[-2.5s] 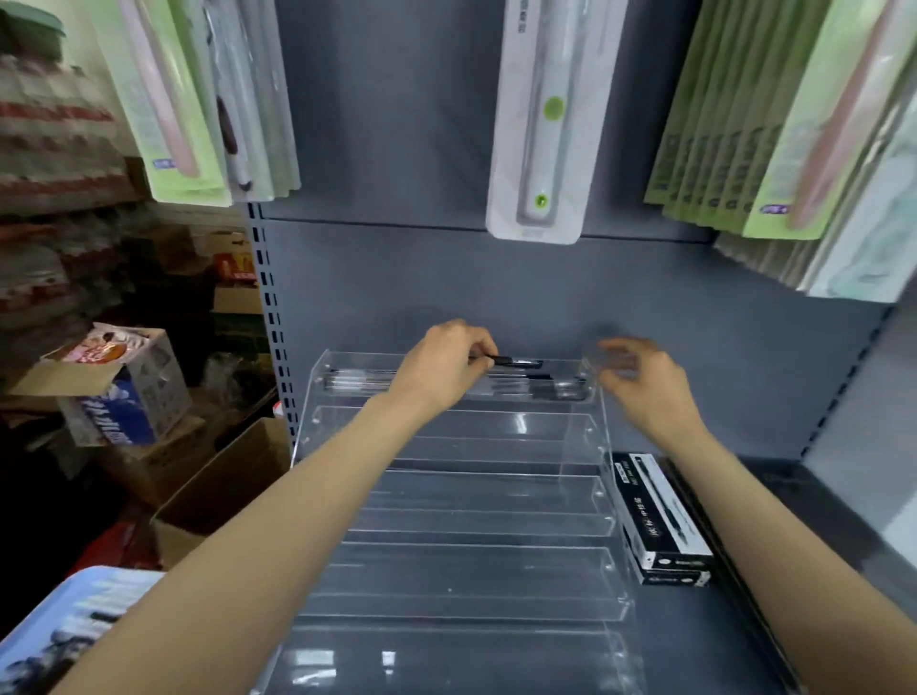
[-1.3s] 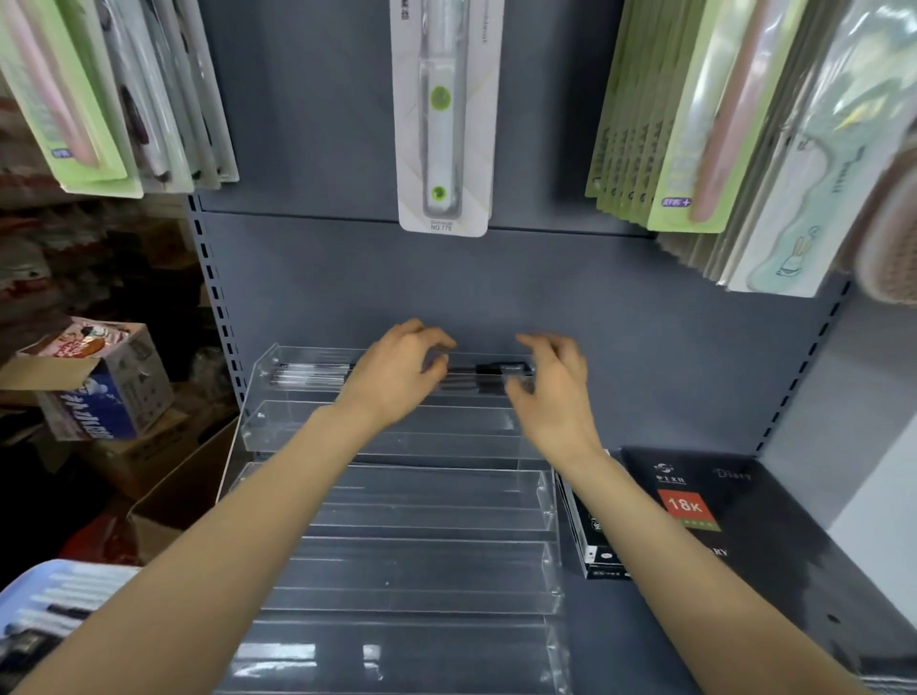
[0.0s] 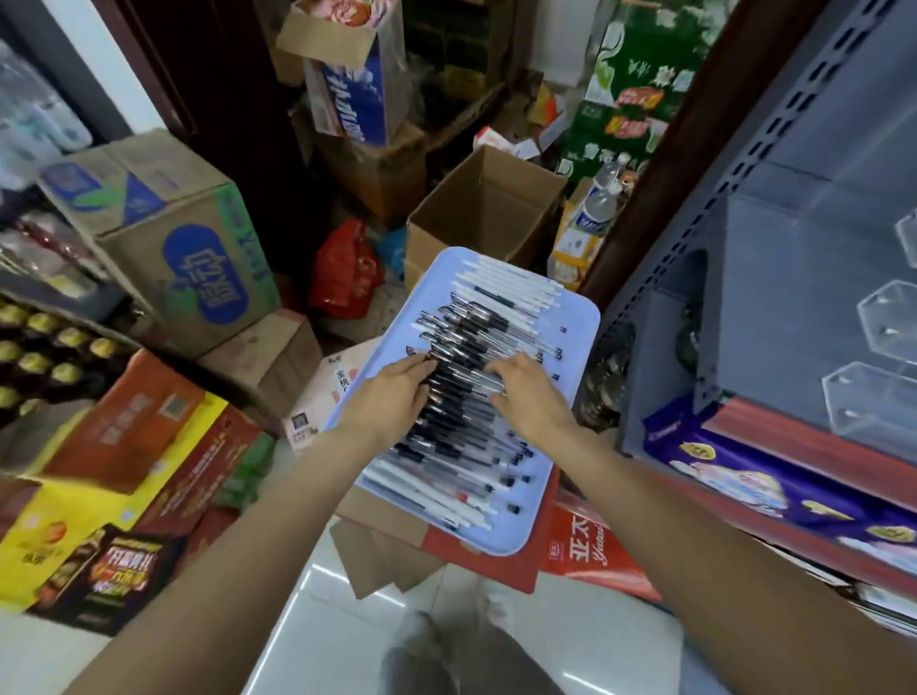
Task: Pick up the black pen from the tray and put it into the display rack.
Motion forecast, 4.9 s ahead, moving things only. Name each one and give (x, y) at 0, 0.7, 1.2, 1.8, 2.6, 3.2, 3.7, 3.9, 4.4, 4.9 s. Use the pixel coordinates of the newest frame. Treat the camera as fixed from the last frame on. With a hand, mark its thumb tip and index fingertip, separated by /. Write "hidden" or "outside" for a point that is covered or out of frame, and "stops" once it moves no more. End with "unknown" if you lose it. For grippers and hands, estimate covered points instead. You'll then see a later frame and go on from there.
black gel pen: hidden hidden (452, 302) outside outside outside hidden hidden hidden hidden
black gel pen: hidden hidden (474, 306) outside outside outside outside outside outside outside
left hand: (425, 379)/(434, 353) (422, 361)/(421, 357) (456, 291)/(474, 306) outside outside outside outside outside outside outside
right hand: (493, 389)/(487, 365) (511, 381)/(508, 389) (510, 349)/(503, 345) outside outside outside outside outside outside outside

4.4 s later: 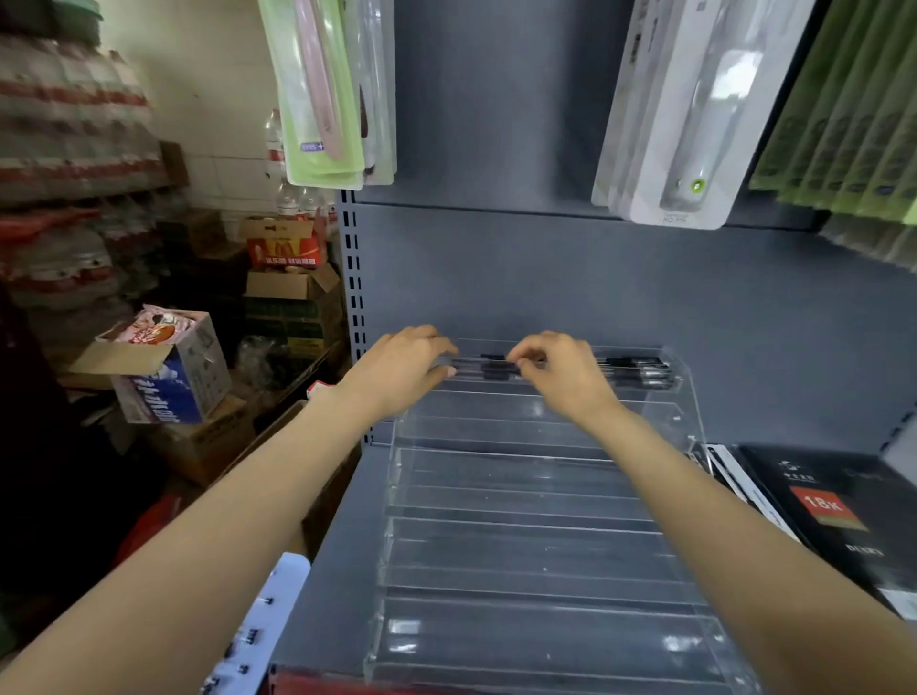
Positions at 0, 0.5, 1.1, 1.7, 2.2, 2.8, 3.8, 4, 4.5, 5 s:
black gel pen: hidden hidden hidden hidden hidden hidden (413, 435) (524, 378) (601, 341) (614, 359)
black gel pen: hidden hidden hidden hidden hidden hidden (443, 427) (569, 398) (691, 338) (690, 330)
left hand: (454, 363)/(457, 342) (449, 359)/(454, 345) (263, 488)/(266, 474) outside outside outside (429, 441)/(418, 447) (547, 381)/(542, 385) (607, 343)/(614, 315) (614, 354)/(618, 350)
right hand: (526, 361)/(508, 360) (516, 366)/(507, 355) (321, 479)/(306, 470) outside outside outside (447, 422)/(438, 402) (585, 390)/(588, 391) (731, 343)/(747, 348) (731, 337)/(746, 342)

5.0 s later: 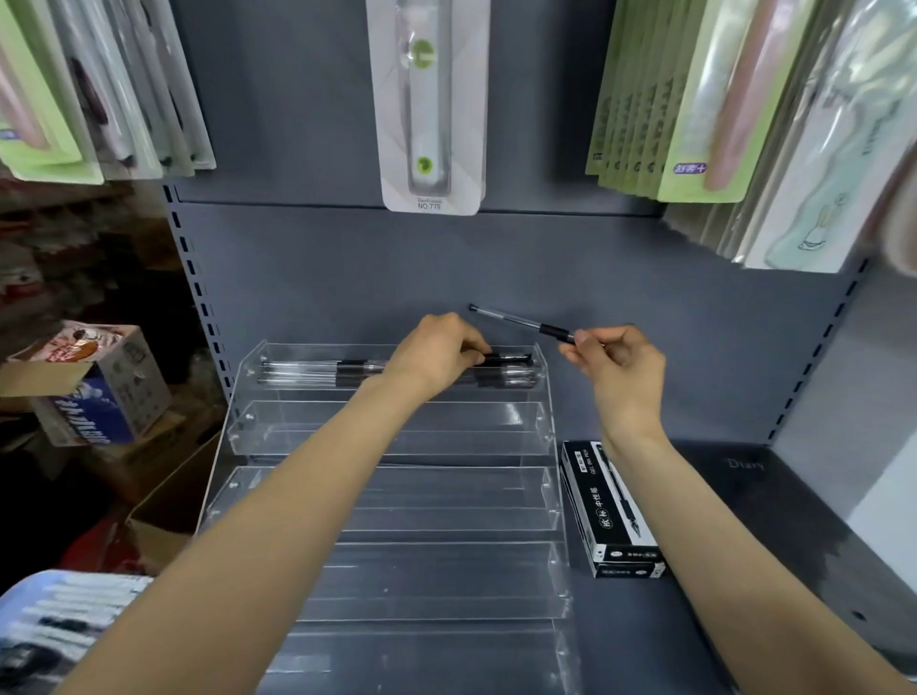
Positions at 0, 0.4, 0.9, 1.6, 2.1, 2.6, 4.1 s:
black gel pen: (537, 325) (525, 329) (525, 328) (502, 336) (391, 343) (331, 364) hidden
left hand: (479, 354)/(486, 348) (479, 357)/(468, 372) (480, 359)/(475, 371) (465, 362)/(465, 353) (278, 349)/(290, 324) (289, 369)/(308, 350) (137, 414)/(156, 395)
right hand: (580, 331)/(587, 335) (566, 333)/(572, 337) (567, 332)/(574, 335) (547, 338)/(551, 340) (437, 339)/(435, 340) (372, 363)/(364, 363) (208, 415)/(197, 403)

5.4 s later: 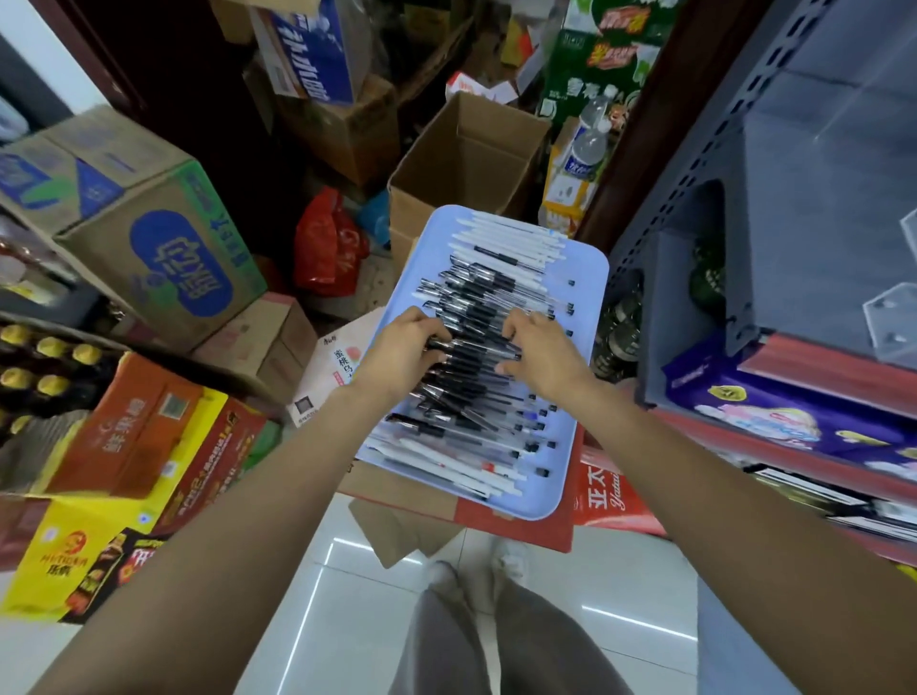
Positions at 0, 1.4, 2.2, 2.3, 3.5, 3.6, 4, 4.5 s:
black gel pen: hidden (505, 319) (531, 299) (564, 268) outside outside outside outside
black gel pen: hidden hidden (472, 297) (478, 269) outside outside outside hidden
left hand: (438, 352)/(444, 335) (437, 353)/(434, 353) (465, 285)/(465, 299) (470, 245)/(477, 260) outside outside outside outside
right hand: (495, 364)/(504, 336) (512, 339)/(514, 338) (518, 307)/(529, 314) (545, 277)/(563, 289) outside outside outside outside

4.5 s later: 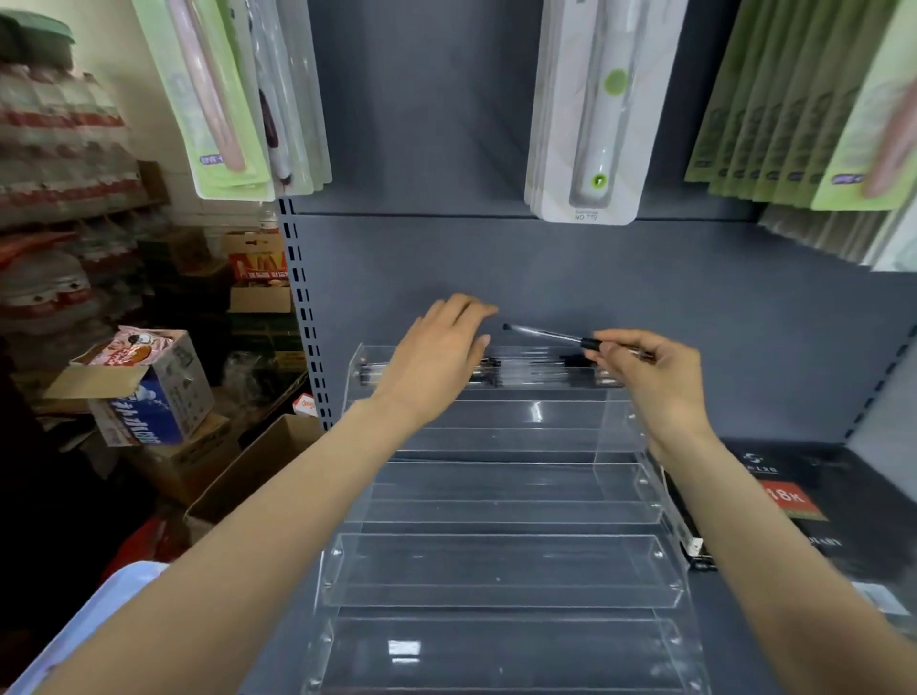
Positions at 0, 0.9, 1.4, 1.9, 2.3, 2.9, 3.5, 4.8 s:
black gel pen: (577, 341) (567, 359) (567, 358) (569, 360) (565, 362) hidden hidden hidden
left hand: (483, 331)/(491, 303) (526, 363)/(531, 358) (529, 363)/(532, 359) (539, 370)/(538, 355) (519, 356)/(525, 338) (86, 566)/(101, 561) outside outside
right hand: (604, 345)/(595, 335) (623, 361)/(605, 348) (615, 364)/(605, 358) (609, 372)/(598, 348) (598, 367)/(587, 345) (135, 572)/(129, 563) outside outside

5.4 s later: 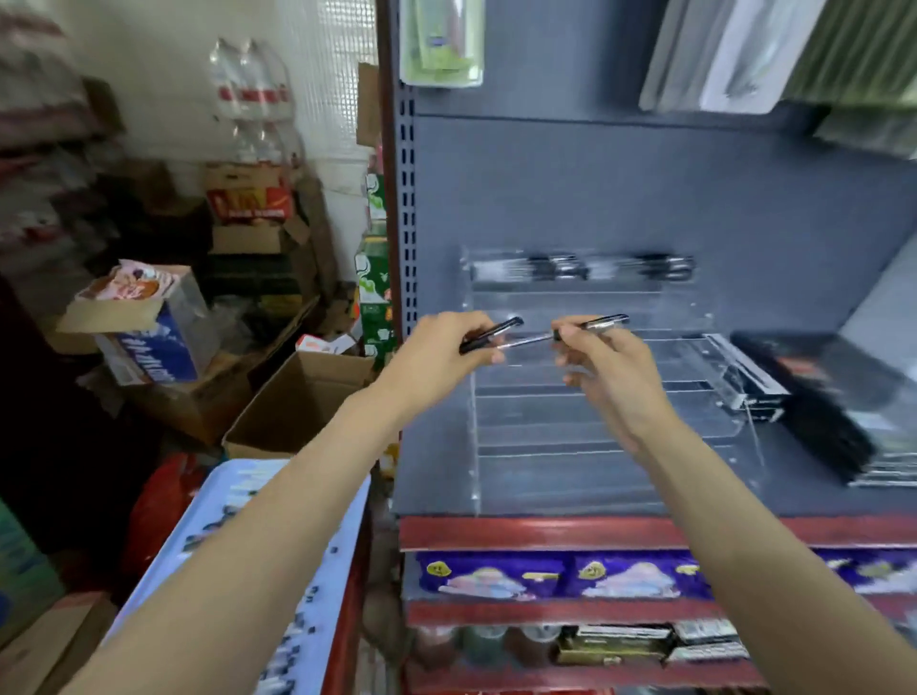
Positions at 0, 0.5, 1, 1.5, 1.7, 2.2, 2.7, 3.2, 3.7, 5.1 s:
black gel pen: (470, 342) (615, 275) (625, 315) (627, 314) (627, 314) (627, 314) (627, 314) (627, 314) (627, 314) hidden
black gel pen: (556, 332) (751, 268) (736, 264) (739, 266) (741, 270) (709, 282) (657, 305) (662, 306) (642, 302) hidden
left hand: (504, 353)/(494, 350) (632, 273)/(644, 250) (638, 296)/(623, 306) (650, 306)/(623, 301) (643, 311)/(629, 305) (627, 282)/(630, 260) (599, 302)/(595, 296) (601, 294)/(588, 319) (594, 287)/(581, 278) (174, 658)/(179, 642)
right hand: (559, 330)/(553, 327) (748, 279)/(775, 272) (739, 274)/(755, 268) (744, 275)/(760, 269) (745, 279)/(762, 272) (718, 287)/(726, 276) (705, 317)/(701, 278) (709, 316)/(706, 275) (662, 302)/(646, 283) (286, 619)/(282, 616)

